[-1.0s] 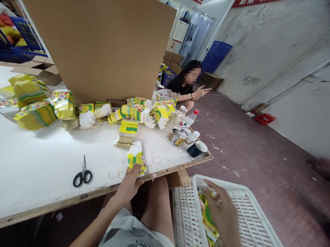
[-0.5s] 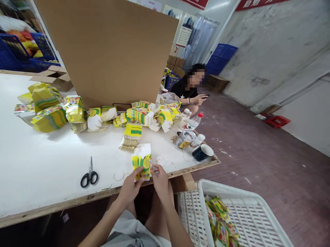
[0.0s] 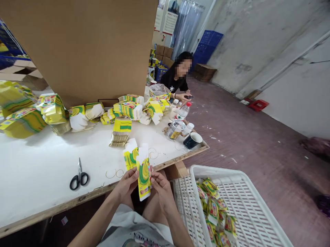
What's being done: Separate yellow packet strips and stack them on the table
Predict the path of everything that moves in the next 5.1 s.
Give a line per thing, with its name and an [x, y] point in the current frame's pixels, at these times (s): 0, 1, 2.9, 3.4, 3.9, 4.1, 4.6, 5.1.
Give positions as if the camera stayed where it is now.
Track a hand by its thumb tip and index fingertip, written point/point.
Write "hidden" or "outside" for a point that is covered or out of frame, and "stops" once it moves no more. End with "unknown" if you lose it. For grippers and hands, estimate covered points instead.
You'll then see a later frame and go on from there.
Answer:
yellow packet: [143, 174] [166, 207] hidden hidden [172, 192] [195, 196] hidden hidden
yellow packet: hidden hidden hidden hidden hidden hidden [135, 157] [139, 168]
left hand: [140, 172]/[146, 169] [164, 199]/[163, 179] [162, 165]/[174, 159] unknown
right hand: [151, 177]/[149, 175] [178, 185]/[176, 182] unknown

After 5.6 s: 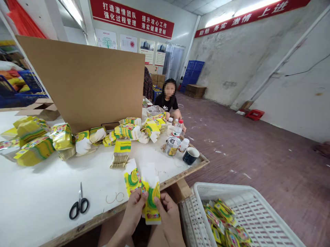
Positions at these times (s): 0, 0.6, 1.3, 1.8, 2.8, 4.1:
yellow packet: [152, 200] [155, 213] [156, 210] [167, 211] hidden hidden
yellow packet: hidden hidden [134, 177] [134, 177] [137, 182] [145, 196]
left hand: [149, 190]/[150, 190] [154, 209]/[154, 191] [156, 204]/[157, 186] [164, 207]/[164, 188] [132, 184]/[136, 181] [143, 192]/[138, 177]
right hand: [155, 197]/[154, 200] [163, 197]/[161, 195] [159, 197]/[158, 188] [172, 195]/[168, 187] [145, 181]/[145, 182] [152, 191]/[154, 179]

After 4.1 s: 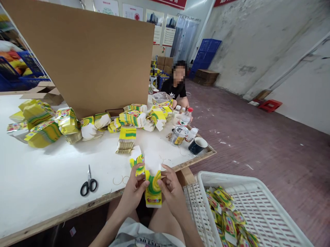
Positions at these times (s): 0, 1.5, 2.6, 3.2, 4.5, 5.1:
yellow packet: [153, 184] [163, 201] hidden hidden hidden hidden
yellow packet: hidden [138, 164] [144, 176] [150, 181] [153, 197] [173, 190]
left hand: [150, 179]/[145, 164] [163, 194]/[164, 178] [141, 171]/[150, 169] [148, 177]/[143, 164] [153, 190]/[155, 173] [156, 185]/[154, 169]
right hand: [159, 179]/[161, 167] [167, 183]/[163, 177] [150, 177]/[150, 175] [153, 181]/[155, 178] [160, 183]/[158, 175] [179, 180]/[179, 176]

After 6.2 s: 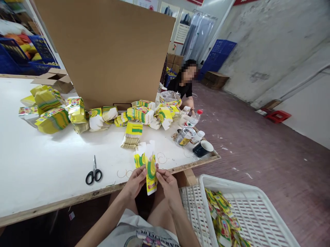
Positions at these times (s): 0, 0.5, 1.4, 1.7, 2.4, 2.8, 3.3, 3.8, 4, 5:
yellow packet: [151, 171] [155, 177] [158, 189] [158, 190] [247, 216] hidden hidden hidden hidden hidden
yellow packet: hidden hidden [143, 159] [143, 159] [143, 159] [144, 158] [150, 171] [155, 180] [157, 195] [159, 192]
left hand: [148, 169]/[154, 168] [153, 174]/[147, 159] [157, 185]/[158, 168] [158, 186]/[159, 169] [149, 179]/[148, 164] [149, 179]/[147, 165] [148, 171]/[152, 168] [153, 179]/[149, 162] [155, 191]/[153, 173] [157, 186]/[157, 168]
right hand: [157, 173]/[155, 172] [159, 176]/[163, 165] [160, 179]/[161, 169] [159, 181]/[160, 171] [189, 180]/[191, 175] [150, 162]/[151, 163] [154, 173]/[153, 172] [158, 177]/[161, 162] [162, 175]/[161, 175] [161, 174]/[159, 170]

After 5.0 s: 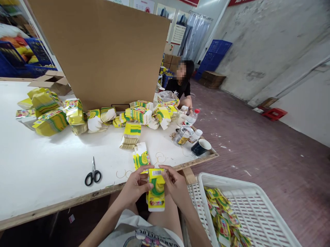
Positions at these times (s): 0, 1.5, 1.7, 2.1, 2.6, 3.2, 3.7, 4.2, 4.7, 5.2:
yellow packet: [141, 157] [149, 174] [152, 173] [150, 179] [154, 179] [157, 190] [156, 189] [168, 196] hidden hidden
left hand: [155, 185]/[155, 167] [149, 172]/[151, 168] [149, 170]/[150, 167] [148, 169]/[148, 171] [151, 178]/[147, 163] [155, 187]/[155, 167] [155, 185]/[155, 169] [166, 193]/[165, 171] [142, 180]/[146, 170] [136, 158]/[134, 151]
right hand: [159, 173]/[157, 168] [152, 175]/[151, 176] [153, 176]/[154, 179] [152, 178]/[154, 182] unknown

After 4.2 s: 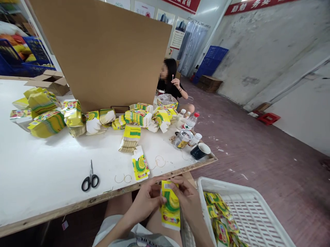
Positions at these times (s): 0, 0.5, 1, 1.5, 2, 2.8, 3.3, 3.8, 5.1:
yellow packet: hidden hidden hidden hidden hidden hidden [146, 171] [145, 179] [153, 194]
small stack of flat yellow packets: [140, 165] [139, 165] [142, 162] [146, 174] [150, 185] [147, 161] stops
rubber band: hidden hidden hidden hidden [129, 155] [128, 178] [124, 179] [119, 180] [119, 180]
left hand: [167, 200]/[166, 177] [142, 185]/[145, 175] [136, 162]/[134, 155] [140, 156]/[142, 159] [134, 150]/[134, 155] [126, 174]/[128, 174] [142, 166]/[147, 165] [146, 172]/[150, 168] [154, 187]/[156, 171]
right hand: [175, 183]/[173, 182] [149, 164]/[150, 164] [147, 162]/[146, 163] [152, 169]/[152, 170] [157, 182]/[154, 174] [151, 156]/[152, 155] [153, 164]/[151, 167] [150, 176]/[150, 173] [159, 182]/[158, 173]

